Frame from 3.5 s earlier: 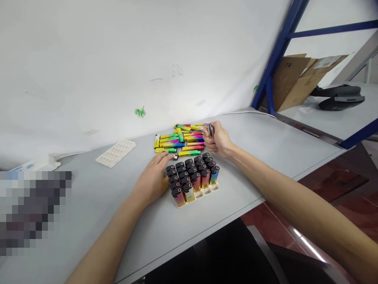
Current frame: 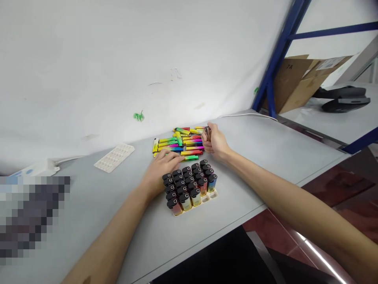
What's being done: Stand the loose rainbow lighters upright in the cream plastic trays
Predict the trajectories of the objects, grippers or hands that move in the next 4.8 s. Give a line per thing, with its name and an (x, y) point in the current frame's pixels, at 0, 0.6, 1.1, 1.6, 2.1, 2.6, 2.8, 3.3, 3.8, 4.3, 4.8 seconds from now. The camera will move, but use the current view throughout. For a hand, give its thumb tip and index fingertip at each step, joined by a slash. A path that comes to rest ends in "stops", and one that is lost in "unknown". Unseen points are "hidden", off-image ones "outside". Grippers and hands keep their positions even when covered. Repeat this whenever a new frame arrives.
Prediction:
silver-yellow lighter: (207, 135) (208, 136) (206, 137) (230, 169) (207, 195) stops
green-yellow lighter: (189, 158) (182, 165) (178, 163) (179, 163) (178, 164) (177, 160) (177, 153) (193, 138) (208, 138) stops
left hand: (180, 164)/(187, 160) (177, 169)/(175, 170) (172, 167)/(178, 162) (171, 166)/(178, 159) (172, 172)/(179, 163) (177, 163)/(180, 157) (177, 158)/(179, 151) (175, 157)/(179, 148) (179, 165)/(180, 158) (179, 165)/(180, 157) (178, 164)/(176, 152)
right hand: (207, 122)/(209, 137) (207, 125)/(208, 139) (206, 124)/(200, 137) (229, 170)/(235, 156) (209, 201)/(209, 189) (211, 195)/(209, 184) (206, 143)/(207, 148) (193, 133)/(198, 134) (206, 123)/(208, 140) (206, 125)/(207, 140) (205, 131)/(207, 142)

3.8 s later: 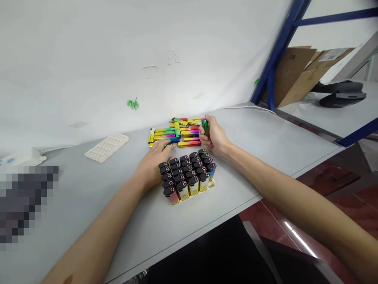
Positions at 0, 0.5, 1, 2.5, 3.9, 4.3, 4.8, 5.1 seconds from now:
cream tray filled with lighters: (187, 180) (187, 180) (187, 180) (187, 180) (112, 180) (78, 180) (80, 176) (80, 176)
cream plastic tray: (107, 148) (107, 148) (107, 148) (107, 148) (107, 148) (107, 148) (132, 161) (148, 169)
green-yellow lighter: (206, 128) (205, 126) (206, 129) (213, 179) hidden hidden hidden hidden
left hand: (175, 156)/(176, 149) (175, 155)/(176, 148) (174, 155)/(172, 143) (168, 143)/(173, 144) (136, 167)/(125, 154) (107, 146)/(106, 145) unknown
right hand: (204, 111)/(205, 130) (204, 114)/(205, 130) (203, 121)/(205, 132) (212, 184)/(210, 169) (198, 124)/(198, 136) (195, 126)/(195, 138) (196, 124)/(197, 136) (196, 123)/(197, 135)

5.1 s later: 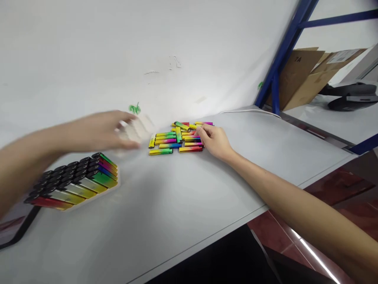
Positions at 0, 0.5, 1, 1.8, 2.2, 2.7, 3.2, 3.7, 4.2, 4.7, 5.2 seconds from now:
cream tray filled with lighters: (77, 184) (77, 184) (81, 169) (87, 152) stops
cream plastic tray: (149, 180) (177, 197) stops
red-yellow lighter: (190, 149) (190, 149) (190, 149) (188, 149) (187, 149) (208, 132) (210, 132) (212, 131) (208, 135) (171, 160) (153, 178)
right hand: (196, 129)/(197, 141) (198, 130)/(199, 141) (195, 132)/(195, 143) (194, 154)/(196, 149) (194, 152)/(195, 147) (204, 118)/(203, 135) (207, 116)/(211, 138) (208, 117)/(213, 137) (205, 117)/(203, 136) (162, 160)/(168, 168) (140, 192)/(152, 182)

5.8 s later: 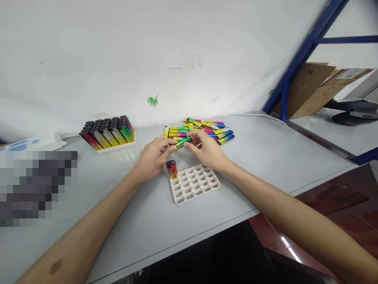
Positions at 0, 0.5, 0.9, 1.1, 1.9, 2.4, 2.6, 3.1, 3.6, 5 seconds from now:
green-yellow lighter: (182, 143) (211, 135) (208, 138) (209, 138) (201, 137) (195, 145) (190, 151) (183, 162) (182, 164) (184, 165)
silver-yellow lighter: (166, 132) (166, 132) (163, 141) (160, 145) (160, 143) (162, 144) (163, 144) (163, 145) (165, 144) (211, 132)
left hand: (175, 147)/(178, 146) (171, 149)/(170, 138) (168, 148)/(164, 149) (166, 146)/(160, 152) (160, 146)/(158, 142) (160, 148)/(161, 142) (161, 148)/(161, 143) (161, 148)/(161, 143) (163, 147)/(164, 143) (176, 153)/(178, 140)
right hand: (185, 143)/(187, 139) (207, 120)/(208, 130) (205, 125)/(209, 142) (206, 125)/(210, 142) (200, 132)/(196, 137) (193, 137)/(185, 147) (186, 149)/(189, 146) (180, 169)/(183, 157) (178, 170)/(179, 158) (207, 125)/(209, 131)

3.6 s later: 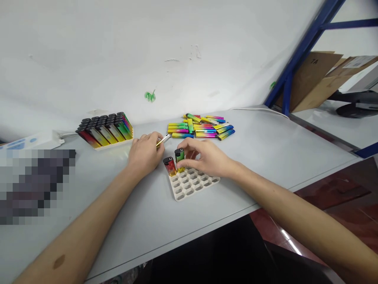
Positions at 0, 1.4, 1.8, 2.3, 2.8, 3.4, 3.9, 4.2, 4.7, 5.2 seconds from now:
silver-yellow lighter: (164, 140) (210, 127) (209, 134) (207, 133) (207, 133) (190, 148) (189, 154) (190, 156) stops
blue-yellow lighter: (182, 136) (182, 136) (169, 144) (168, 144) (168, 143) (165, 142) (166, 141) (166, 141) (168, 141) (178, 143)
left hand: (162, 144)/(163, 140) (175, 149)/(177, 137) (171, 146)/(168, 146) (170, 147)/(168, 143) (169, 147)/(168, 141) (166, 146)/(162, 144) (167, 144)/(163, 142) (167, 145)/(163, 142) (170, 145)/(166, 142) (178, 148)/(177, 141)
right hand: (176, 166)/(177, 154) (205, 120)/(207, 126) (211, 110)/(206, 137) (204, 122)/(210, 139) (204, 120)/(209, 139) (186, 142)/(188, 145) (185, 151)/(187, 151) (187, 146)/(187, 151) (189, 136)/(188, 148) (184, 143)/(186, 139)

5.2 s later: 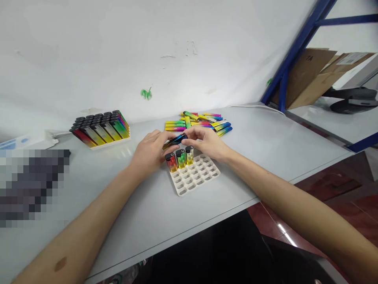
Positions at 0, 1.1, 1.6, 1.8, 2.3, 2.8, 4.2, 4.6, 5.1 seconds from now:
blue-yellow lighter: (175, 140) (209, 126) (210, 126) (209, 128) (198, 136) (194, 146) (199, 151) stops
left hand: (176, 146)/(174, 139) (173, 151)/(172, 145) (170, 153)/(173, 146) stops
right hand: (182, 141)/(183, 137) (208, 110)/(207, 129) (208, 113)/(208, 129) (206, 115)/(207, 129) (195, 125)/(194, 133) (191, 131)/(190, 142) (188, 136)/(194, 140) (194, 129)/(192, 141) (215, 122)/(223, 124)

